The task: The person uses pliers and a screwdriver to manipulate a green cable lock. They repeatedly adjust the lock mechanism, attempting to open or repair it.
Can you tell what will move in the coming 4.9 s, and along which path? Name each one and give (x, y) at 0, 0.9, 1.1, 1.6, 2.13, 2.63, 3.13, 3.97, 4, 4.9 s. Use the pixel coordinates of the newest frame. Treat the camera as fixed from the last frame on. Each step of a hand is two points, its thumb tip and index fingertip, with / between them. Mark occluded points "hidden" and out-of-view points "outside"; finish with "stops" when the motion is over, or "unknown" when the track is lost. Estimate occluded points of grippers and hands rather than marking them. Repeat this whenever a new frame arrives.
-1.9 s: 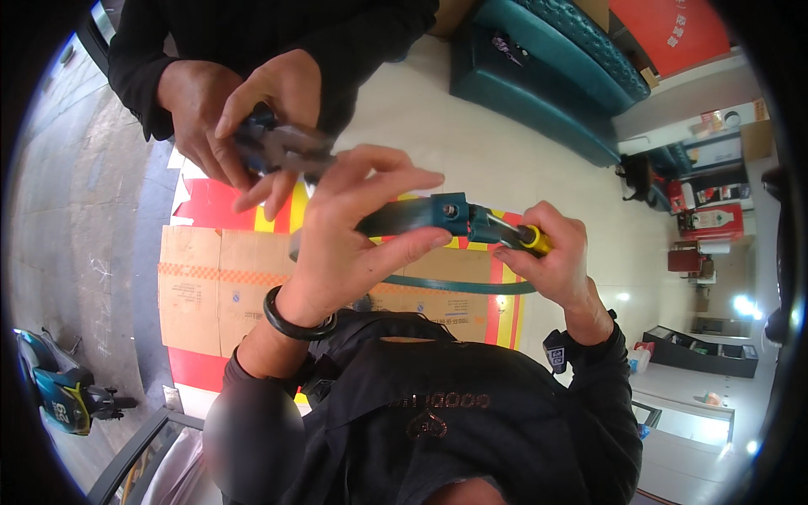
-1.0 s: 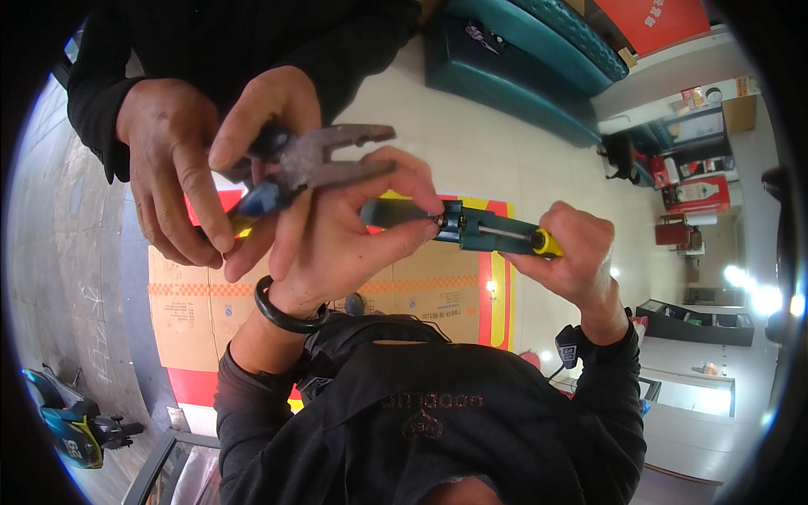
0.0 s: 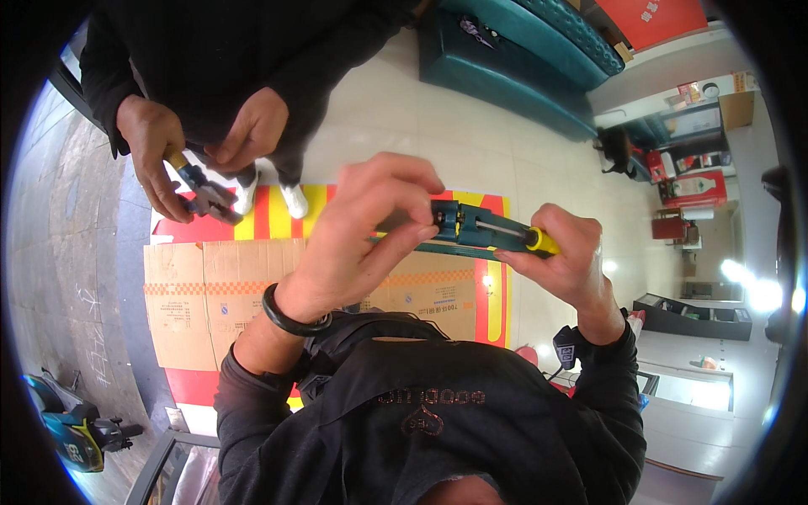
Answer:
green ring-shaped band lock: (460, 223) (437, 223) (388, 244) (295, 374) (203, 400) (154, 419) (155, 421) (162, 431) stops
yellow-handled screwdriver: (530, 237) (516, 234) (472, 250) (363, 343) (263, 394) (197, 422) (196, 429) (206, 435) (206, 434) (219, 420)
left hand: (416, 228)/(413, 221) (395, 298)/(396, 288) (399, 287)/(388, 214) (319, 402)/(302, 351) (201, 430)/(186, 380) (156, 441)/(141, 397) (163, 441)/(148, 396) (171, 450)/(155, 405) (172, 450)/(155, 404) (173, 459)/(142, 411)
right hand: (497, 254)/(534, 237) (486, 256)/(519, 233) (444, 278)/(473, 250) (365, 345)/(372, 330) (248, 404)/(260, 389) (189, 425)/(195, 416) (203, 435)/(206, 426) (211, 442)/(218, 434) (212, 441)/(219, 434) (224, 438)/(236, 432)

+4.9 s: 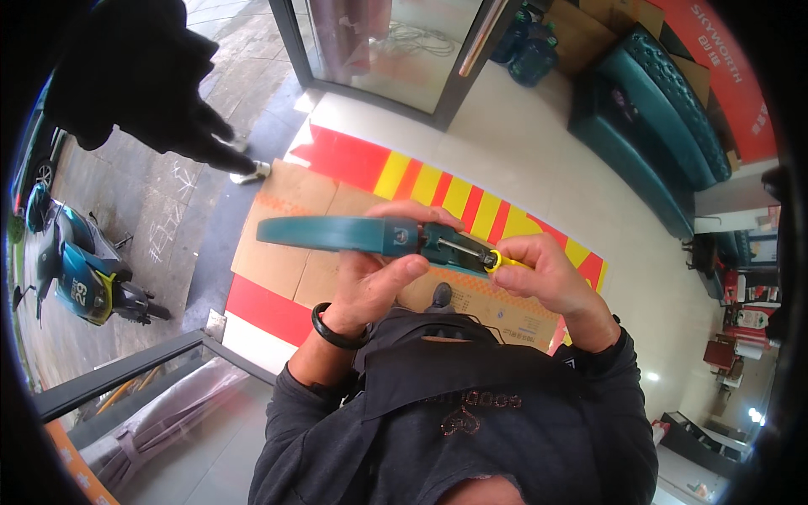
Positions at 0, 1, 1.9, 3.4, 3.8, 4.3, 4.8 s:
green ring-shaped band lock: (410, 236) (405, 232) (454, 228) (449, 248) (448, 245) stops
yellow-handled screwdriver: (490, 259) (490, 252) (518, 230) (510, 243) (509, 233) stops
left hand: (430, 269)/(430, 198) (431, 260)/(429, 209) (434, 258)/(427, 202) (451, 271)/(443, 234) stops
right hand: (489, 276)/(488, 283) (484, 281)/(492, 273) (517, 244)/(537, 229) (510, 254)/(516, 233) (508, 250)/(520, 222) (511, 250)/(525, 227) (511, 248)/(524, 217)

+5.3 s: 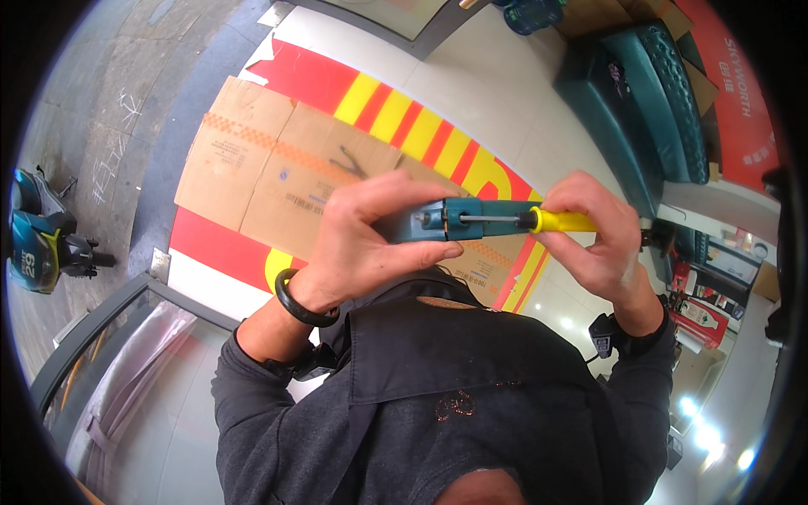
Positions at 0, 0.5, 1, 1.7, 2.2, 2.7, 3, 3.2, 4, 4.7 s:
yellow-handled screwdriver: (530, 220) (530, 229) (534, 232) (529, 243) (525, 242) (532, 235) (532, 229) (533, 226) (535, 215) (532, 211)
left hand: (452, 252)/(449, 198) (451, 254)/(447, 206) (455, 267)/(451, 210) (452, 264)/(451, 211) (455, 268)/(450, 213) (453, 263)/(450, 209) (455, 260)/(455, 206) (458, 264)/(454, 205) (448, 247)/(450, 198) (450, 240)/(451, 194)
right hand: (532, 235)/(550, 208) (537, 244)/(547, 225) (538, 246)/(546, 221) (527, 261)/(547, 237) (525, 262)/(545, 247) (526, 251)/(544, 229) (534, 239)/(548, 230) (537, 237)/(551, 230) (528, 236)/(547, 205) (542, 222)/(558, 192)

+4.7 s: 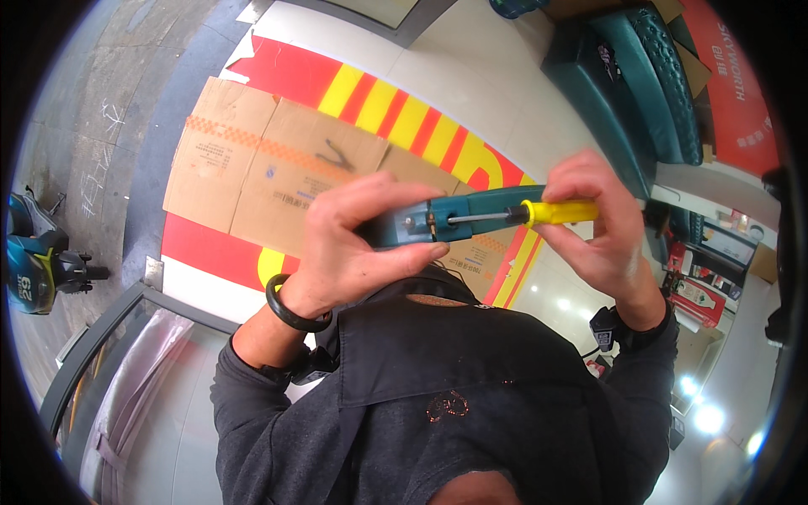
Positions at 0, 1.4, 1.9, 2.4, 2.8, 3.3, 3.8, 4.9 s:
green ring-shaped band lock: (438, 220) (437, 226) (439, 219) (440, 213) (445, 215) (444, 213) (445, 225) (484, 148)
yellow-handled screwdriver: (523, 213) (529, 217) (521, 205) (519, 201) (524, 216) (512, 217) (507, 228) (511, 154)
right hand: (533, 223)/(551, 194) (545, 230)/(551, 173) (535, 219)/(547, 181) (535, 209)/(538, 193) (524, 232)/(533, 205) (516, 214)/(529, 216) (491, 242)/(495, 211) (507, 159)/(508, 149)

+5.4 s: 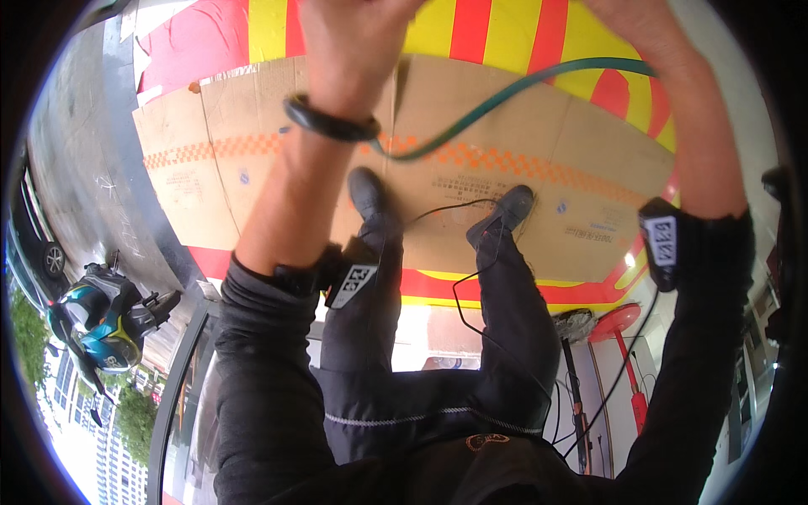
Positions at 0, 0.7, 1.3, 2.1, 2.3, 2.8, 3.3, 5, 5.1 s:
green ring-shaped band lock: (505, 93) (421, 84) (419, 87) (424, 67) (430, 74) (457, 83) (449, 101) (471, 131) (470, 131)
yellow-handled screwdriver: (525, 113) (455, 69) (434, 75) (460, 47) (464, 52) (498, 69) (498, 90) (531, 141) (530, 142)
pliers with blue and yellow handles: (322, 123) (322, 123) (322, 123) (322, 123) (322, 123) (344, 115) (373, 85) (410, 121) (410, 121)
left hand: outside (387, 96)/(386, 82) (408, 95)/(407, 90) (322, 105)/(330, 76) (298, 140)/(310, 108) (335, 147)/(341, 125) (362, 137)/(376, 96) (363, 146)/(381, 141) (362, 145)/(381, 141)
right hand: outside (444, 76)/(448, 72) (443, 77)/(442, 68) (454, 59)/(461, 45) (460, 62)/(463, 51) (489, 81)/(499, 68) (488, 101)/(495, 87) (519, 145)/(528, 136) (519, 146)/(528, 137)

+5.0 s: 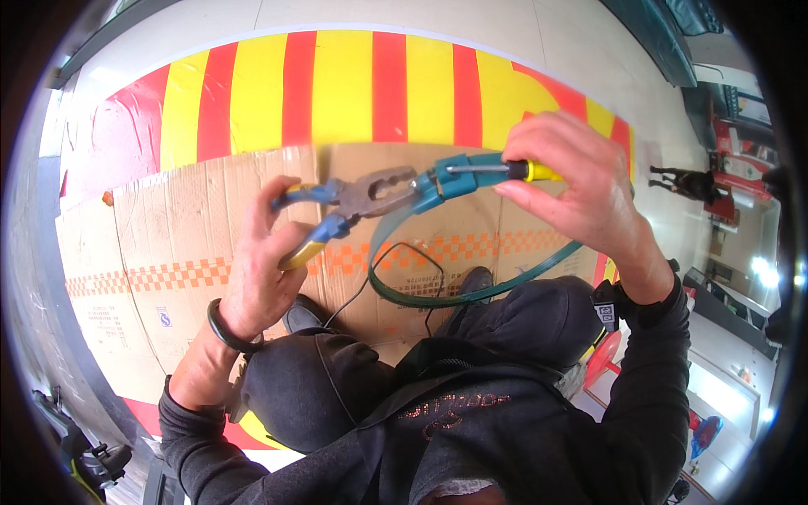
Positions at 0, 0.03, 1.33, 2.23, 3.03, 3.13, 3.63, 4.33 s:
green ring-shaped band lock: (441, 183) (439, 184) (427, 207) (431, 211) (450, 208) (446, 209) (450, 213) (443, 204)
yellow-handled screwdriver: (521, 169) (520, 172) (511, 191) (520, 191) (518, 190) (518, 195) (535, 195) (523, 196)
pliers with blue and yellow handles: (350, 202) (350, 202) (336, 219) (333, 224) (357, 221) stops
left hand: (293, 252)/(316, 239) (292, 251)/(316, 238) (304, 250)/(313, 223) (289, 234)/(303, 217) (305, 239)/(312, 220) (306, 242)/(310, 224) (300, 235)/(317, 216) (305, 252)/(315, 236)
right hand: (506, 184)/(519, 162) (506, 185)/(519, 163) (517, 203)/(518, 175) (523, 207)/(520, 192) (532, 201)/(533, 179) (530, 202)/(530, 184) (548, 214)/(544, 191) (527, 199)/(534, 178)

